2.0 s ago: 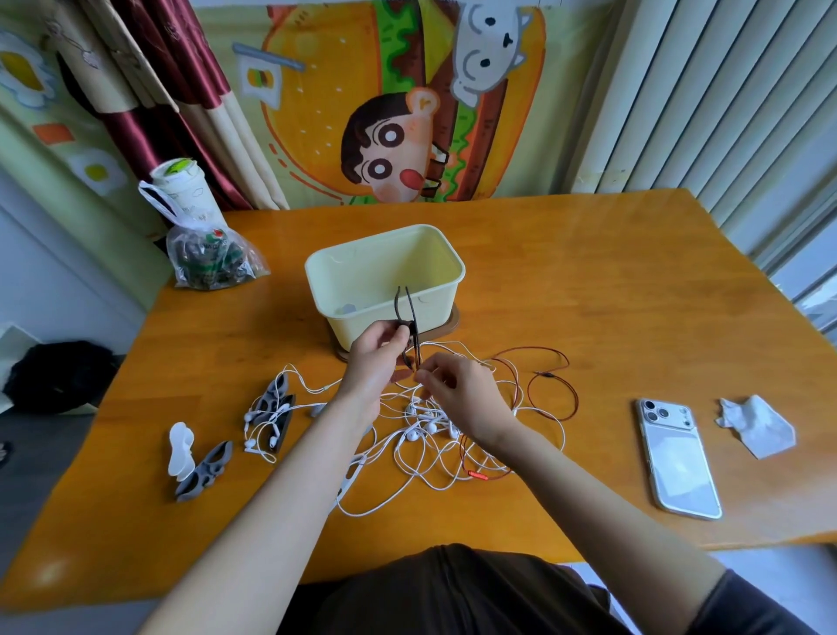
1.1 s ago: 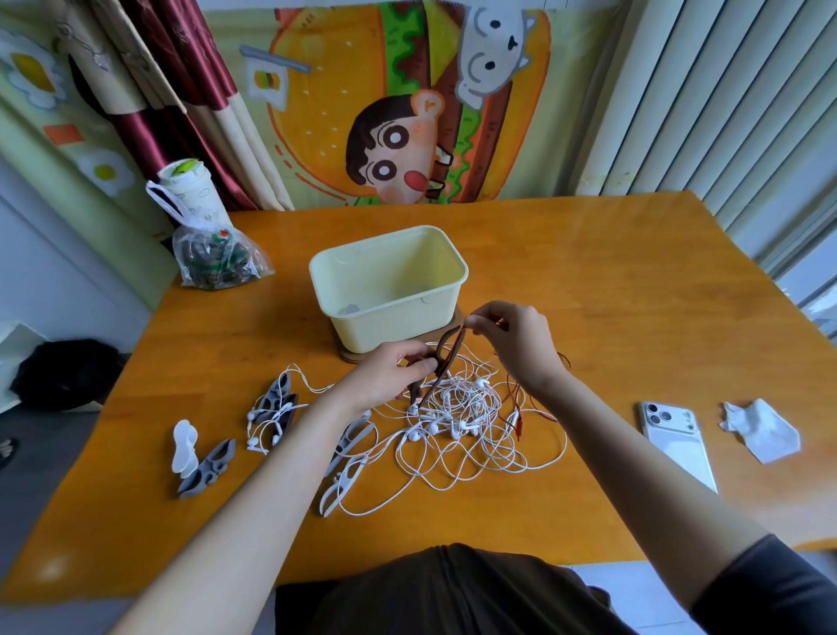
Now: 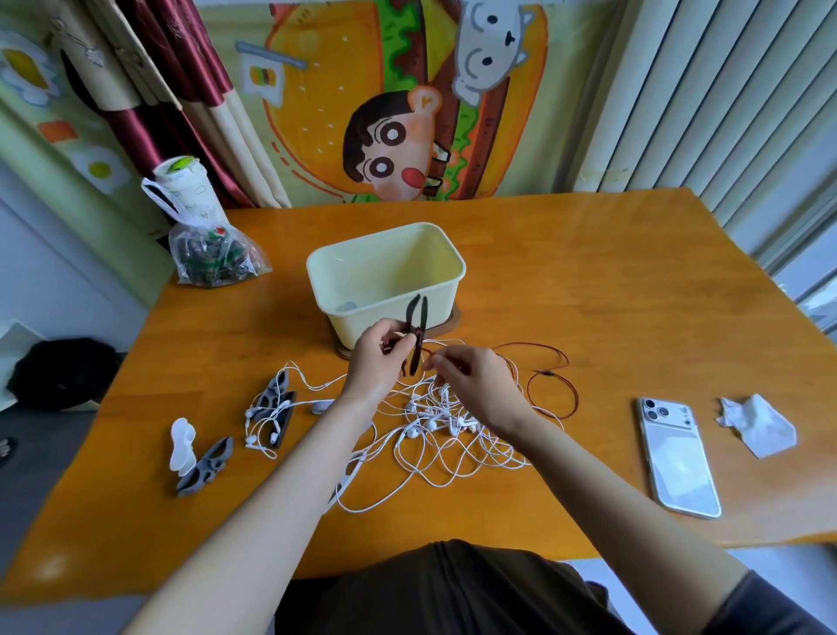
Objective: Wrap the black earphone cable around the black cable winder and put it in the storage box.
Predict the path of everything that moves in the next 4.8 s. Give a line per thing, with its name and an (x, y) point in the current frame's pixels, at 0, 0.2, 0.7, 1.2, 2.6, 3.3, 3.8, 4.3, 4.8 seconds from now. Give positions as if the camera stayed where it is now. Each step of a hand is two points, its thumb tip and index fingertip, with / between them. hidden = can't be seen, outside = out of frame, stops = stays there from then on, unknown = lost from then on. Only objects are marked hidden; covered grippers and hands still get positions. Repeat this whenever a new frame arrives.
black cable winder: (416, 333) (424, 356) (454, 322) (427, 338) (438, 315) (425, 324) (436, 356) (466, 345) (416, 314)
black and red earphone cable: (531, 372) (446, 340) (552, 365) (539, 371) (542, 367) (541, 367) (446, 352) (498, 349) (421, 326)
left hand: (410, 331)/(415, 328) (416, 353)/(418, 344) (451, 327)/(461, 318) (419, 341)/(417, 336) (433, 319)/(442, 308) (418, 323)/(423, 322) (428, 358)/(432, 347) (465, 349)/(471, 341) (412, 319)/(415, 312)
right hand: (437, 354)/(425, 369) (456, 323)/(451, 340) (466, 334)/(466, 356) (436, 354)/(432, 373) (452, 329)/(452, 363) (448, 363)/(432, 373) (466, 321)/(457, 340) (480, 304)/(478, 326) (438, 350)/(430, 372)

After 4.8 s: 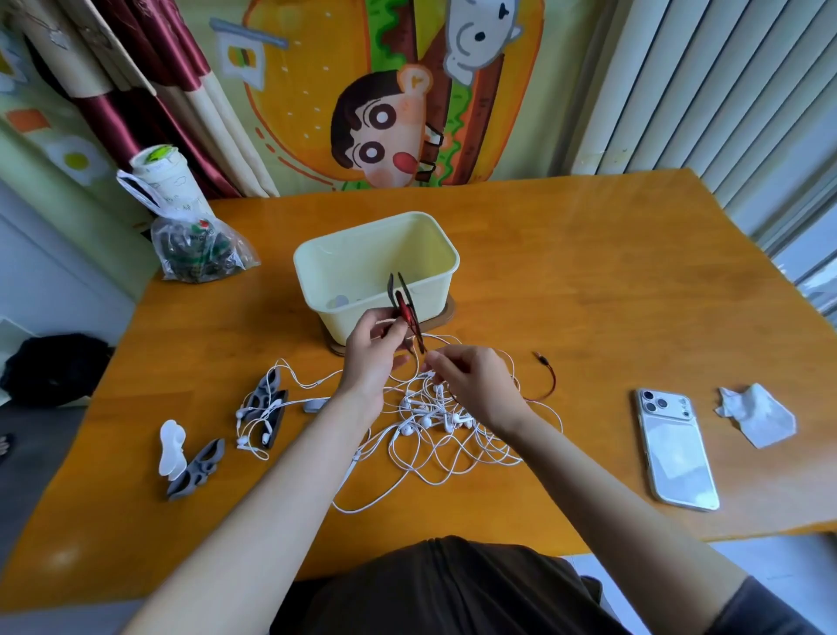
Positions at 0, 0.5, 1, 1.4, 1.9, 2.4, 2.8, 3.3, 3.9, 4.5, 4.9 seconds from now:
black cable winder: (407, 312) (425, 353) (442, 325) (401, 326) (445, 364) (382, 312) (381, 359) (439, 366) (387, 333) (448, 367) (407, 325)
black and red earphone cable: (412, 325) (443, 327) (441, 329) (406, 334) (450, 362) (394, 327) (385, 365) (441, 370) (391, 340) (447, 374) (406, 324)
left hand: (403, 317)/(406, 310) (415, 358)/(421, 351) (440, 334)/(444, 326) (394, 332)/(398, 326) (438, 371)/(444, 356) (383, 321)/(386, 308) (372, 363)/(375, 356) (436, 376)/(442, 364) (380, 341)/(382, 333) (445, 375)/(453, 364) (408, 336)/(414, 321)
right hand: (430, 350)/(422, 373) (469, 291)/(458, 307) (454, 342)/(448, 361) (429, 361)/(421, 383) (467, 309)/(462, 323) (434, 384)/(430, 403) (429, 375)/(424, 389) (455, 339)/(451, 348) (426, 375)/(421, 387) (465, 345)/(460, 360) (438, 369)/(430, 387)

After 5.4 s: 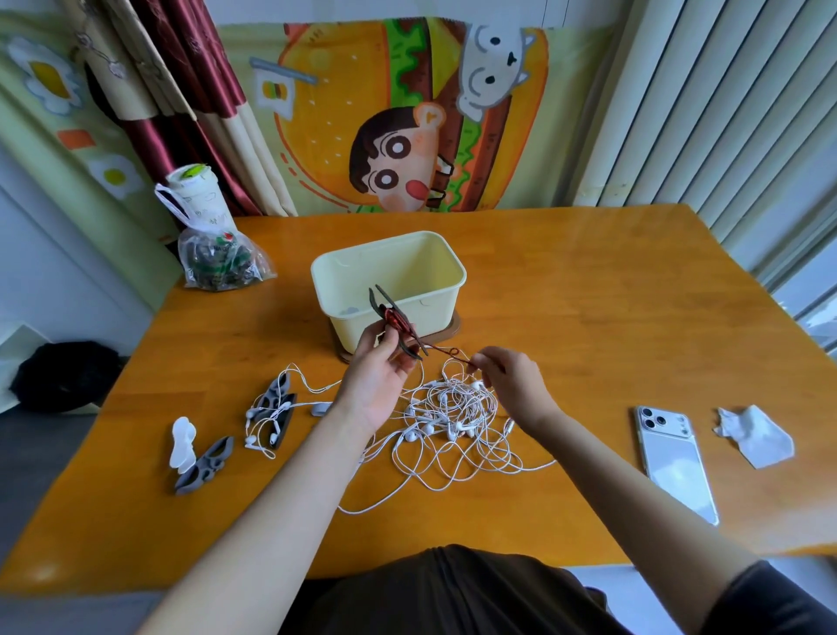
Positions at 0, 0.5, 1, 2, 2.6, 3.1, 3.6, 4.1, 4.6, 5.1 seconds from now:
black cable winder: (396, 321) (401, 321) (408, 309) (390, 343) (444, 343) (412, 357) (433, 367) (439, 357) (411, 340) (439, 370)
black and red earphone cable: (407, 333) (411, 329) (411, 313) (396, 346) (444, 347) (415, 361) (436, 371) (438, 361) (413, 340) (439, 376)
left hand: (397, 328)/(404, 315) (398, 329)/(406, 318) (407, 316)/(412, 304) (383, 347)/(384, 343) (443, 351)/(445, 338) (402, 356)/(405, 350) (429, 366)/(436, 358) (437, 364)/(443, 350) (409, 346)/(410, 338) (431, 373)/(435, 363)
right hand: (476, 353)/(465, 373) (498, 322)/(492, 326) (446, 349)/(438, 317) (454, 333)/(447, 353) (454, 358)/(458, 384) (436, 369)/(429, 388) (464, 330)/(456, 348) (458, 346)/(452, 355) (429, 388)/(422, 394) (451, 354)/(445, 359)

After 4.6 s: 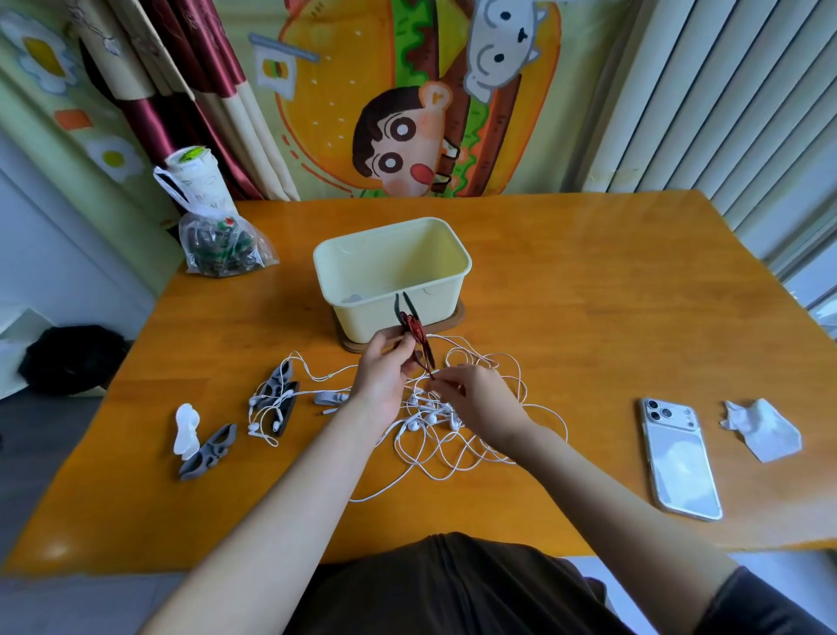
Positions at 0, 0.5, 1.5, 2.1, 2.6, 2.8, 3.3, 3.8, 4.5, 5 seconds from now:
black cable winder: (415, 330) (443, 362) (450, 355) (450, 356) (450, 339) (449, 336) (447, 337) (432, 337) (419, 333) (413, 330)
black and red earphone cable: (416, 330) (443, 367) (450, 356) (452, 347) (454, 326) (452, 321) (450, 324) (436, 324) (428, 323) (421, 320)
left hand: (412, 336)/(413, 328) (434, 364)/(439, 354) (448, 362)/(435, 333) (452, 364)/(444, 340) (450, 350)/(438, 324) (445, 344)/(434, 322) (445, 346)/(436, 317) (429, 342)/(420, 317) (413, 335)/(414, 311) (405, 329)/(412, 314)
right hand: (432, 379)/(425, 385) (455, 346)/(449, 350) (468, 337)/(464, 345) (462, 326)/(457, 335) (471, 318)/(468, 331) (470, 317)/(464, 327) (477, 329)/(470, 340) (487, 316)/(481, 303) (433, 329)/(434, 308) (456, 321)/(449, 335)

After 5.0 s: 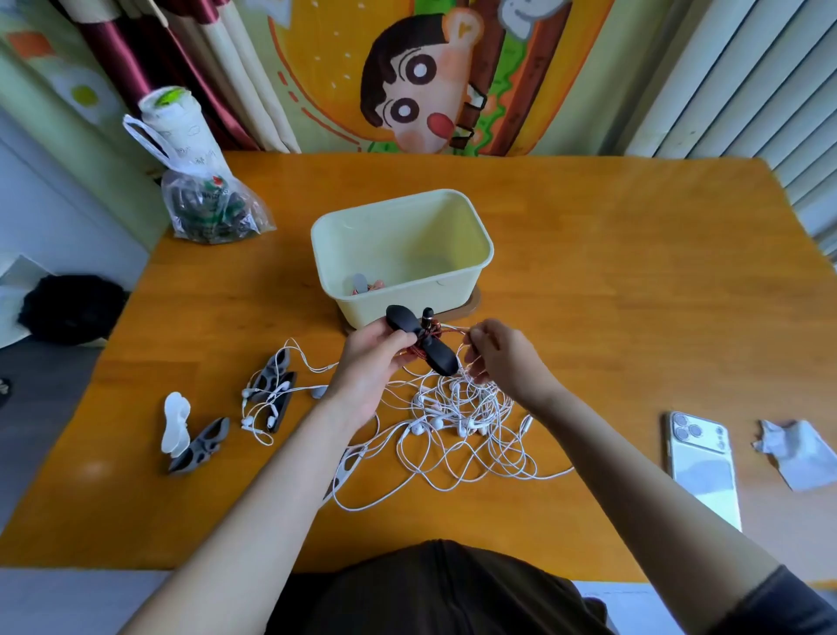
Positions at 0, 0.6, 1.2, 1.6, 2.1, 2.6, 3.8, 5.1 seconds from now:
black cable winder: (422, 339) (435, 349) (447, 357) (454, 354) (457, 347) (454, 346) (454, 357) (447, 350)
black and red earphone cable: (433, 327) (438, 337) (456, 338) (460, 336) (463, 326) (463, 325) (459, 337) (455, 330)
left hand: (413, 336)/(422, 321) (431, 335)/(442, 335) (450, 355)/(457, 338) (445, 354)/(462, 334) (454, 344)/(467, 319) (452, 343)/(458, 313) (449, 361)/(458, 332) (436, 347)/(432, 346)
right hand: (473, 329)/(464, 346) (440, 352)/(437, 342) (463, 354)/(454, 346) (465, 340)/(463, 337) (465, 335)/(468, 332) (464, 334)/(472, 335) (472, 336)/(474, 346) (459, 333)/(465, 340)

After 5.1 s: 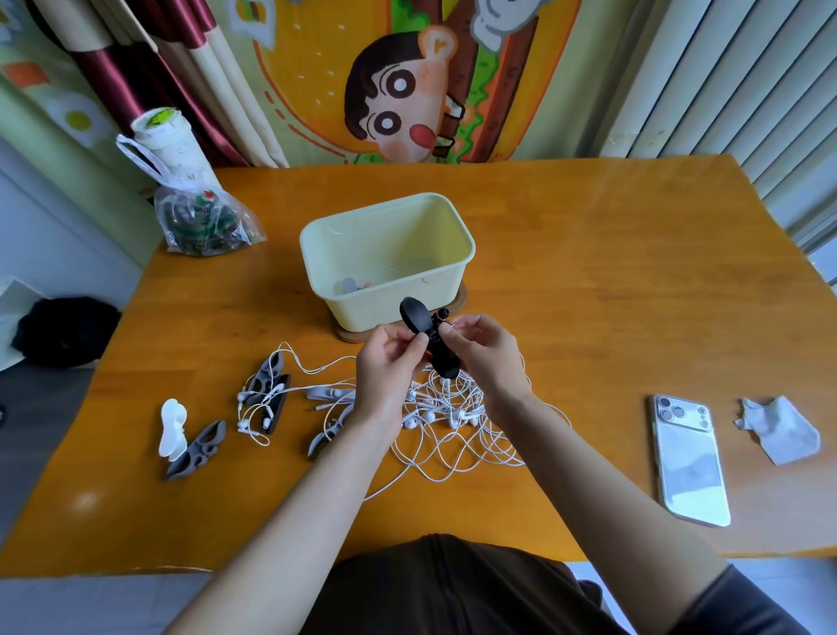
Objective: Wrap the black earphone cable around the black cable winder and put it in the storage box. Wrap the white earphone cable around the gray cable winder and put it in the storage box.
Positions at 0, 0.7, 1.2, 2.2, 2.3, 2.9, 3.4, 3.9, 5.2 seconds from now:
black cable winder: (430, 336) (418, 322) (387, 269) (378, 273) stops
black and red earphone cable: (439, 321) (427, 311) (397, 264) (377, 273) (385, 277) stops
white earphone cable: (281, 389) (281, 389) (281, 389) (281, 389) (281, 389) (281, 389) (285, 396) (295, 391) (313, 369)
left hand: (421, 338)/(417, 336) (415, 329)/(407, 319) (380, 279)/(372, 273) (345, 301)/(340, 300) (344, 301)/(340, 300) (354, 350)/(360, 335) (360, 395)/(363, 397) (377, 350)/(380, 354) (394, 306)/(417, 333)
right hand: (442, 323)/(448, 328) (433, 308)/(433, 315) (396, 302)/(407, 287) (394, 284)/(402, 281) (394, 286)/(406, 288) (397, 313)/(389, 306) (409, 386)/(401, 360) (404, 371)/(402, 367) (453, 315)/(463, 276)

